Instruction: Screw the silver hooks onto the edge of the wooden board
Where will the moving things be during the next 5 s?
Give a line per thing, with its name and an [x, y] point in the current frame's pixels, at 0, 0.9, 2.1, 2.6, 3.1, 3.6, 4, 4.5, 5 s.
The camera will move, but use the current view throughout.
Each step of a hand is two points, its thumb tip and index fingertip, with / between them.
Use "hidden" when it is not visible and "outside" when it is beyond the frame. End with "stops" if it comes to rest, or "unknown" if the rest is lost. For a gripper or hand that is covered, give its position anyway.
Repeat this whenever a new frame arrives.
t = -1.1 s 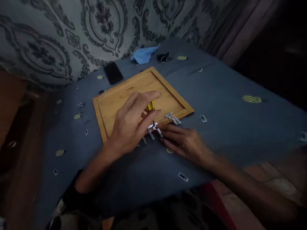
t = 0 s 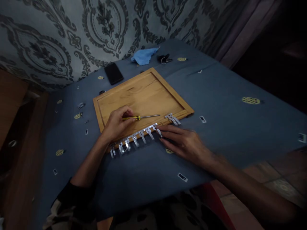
yellow and black screwdriver: [139, 118] [139, 117] [139, 117] [139, 117] [140, 118] [139, 119] [140, 119] [135, 115] [142, 110]
left hand: [136, 119]/[133, 116] [159, 140]/[153, 130] [160, 140]/[154, 129] [160, 140]/[153, 129] [133, 123]/[135, 119] [130, 123]/[132, 122] [131, 123]/[133, 122] [131, 116]/[128, 114] [148, 107]/[144, 106]

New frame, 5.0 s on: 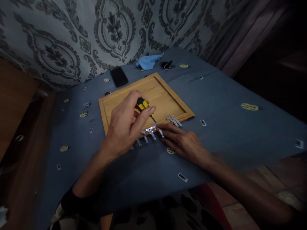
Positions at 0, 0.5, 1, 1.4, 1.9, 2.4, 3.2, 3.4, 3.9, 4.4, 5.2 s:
yellow and black screwdriver: [147, 109] [152, 113] [152, 114] [153, 114] [155, 114] [155, 114] [155, 113] [154, 113] [161, 109] stops
left hand: [153, 107]/[150, 106] [157, 111]/[153, 111] [157, 113]/[154, 112] [155, 116]/[156, 101] [156, 116]/[160, 102] [155, 116]/[161, 102] [158, 115]/[164, 99] [157, 115]/[164, 98] [164, 110]/[175, 97] [164, 110]/[176, 98] [164, 112]/[179, 99]

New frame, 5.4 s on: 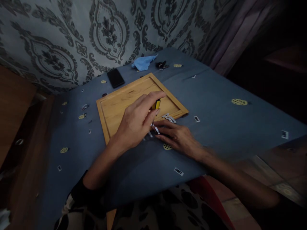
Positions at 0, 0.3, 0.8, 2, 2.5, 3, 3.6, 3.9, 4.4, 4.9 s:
left hand: [156, 110]/[169, 98] [156, 109]/[169, 98] [153, 108]/[166, 98] [159, 108]/[160, 96] [156, 107]/[160, 96] [152, 108]/[161, 96] [152, 108]/[161, 98] [152, 107]/[160, 98] [158, 108]/[159, 97] [156, 108]/[158, 97]

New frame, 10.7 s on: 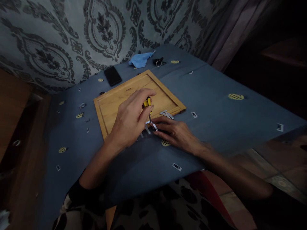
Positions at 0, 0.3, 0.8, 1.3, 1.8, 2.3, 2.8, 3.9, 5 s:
yellow and black screwdriver: [148, 105] [149, 105] [148, 106] [148, 106] [146, 103] [147, 104] [148, 106] [153, 118] [151, 115]
left hand: [150, 105]/[158, 96] [155, 105]/[155, 95] [152, 106]/[155, 96] [152, 107]/[155, 99] [149, 104]/[155, 92] [149, 106]/[155, 96] [150, 107]/[159, 97] [152, 78]/[156, 101] [143, 72]/[148, 103]

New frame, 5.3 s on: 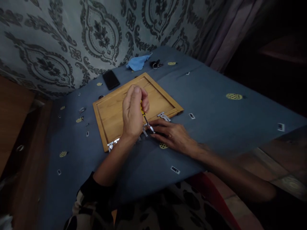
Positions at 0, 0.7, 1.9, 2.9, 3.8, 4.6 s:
yellow and black screwdriver: [143, 112] [146, 117] [145, 119] stops
left hand: [140, 81]/[146, 98] [143, 75]/[151, 101] [145, 83]/[153, 99] [152, 80]/[154, 99] [150, 77]/[154, 97] [143, 80]/[148, 92]

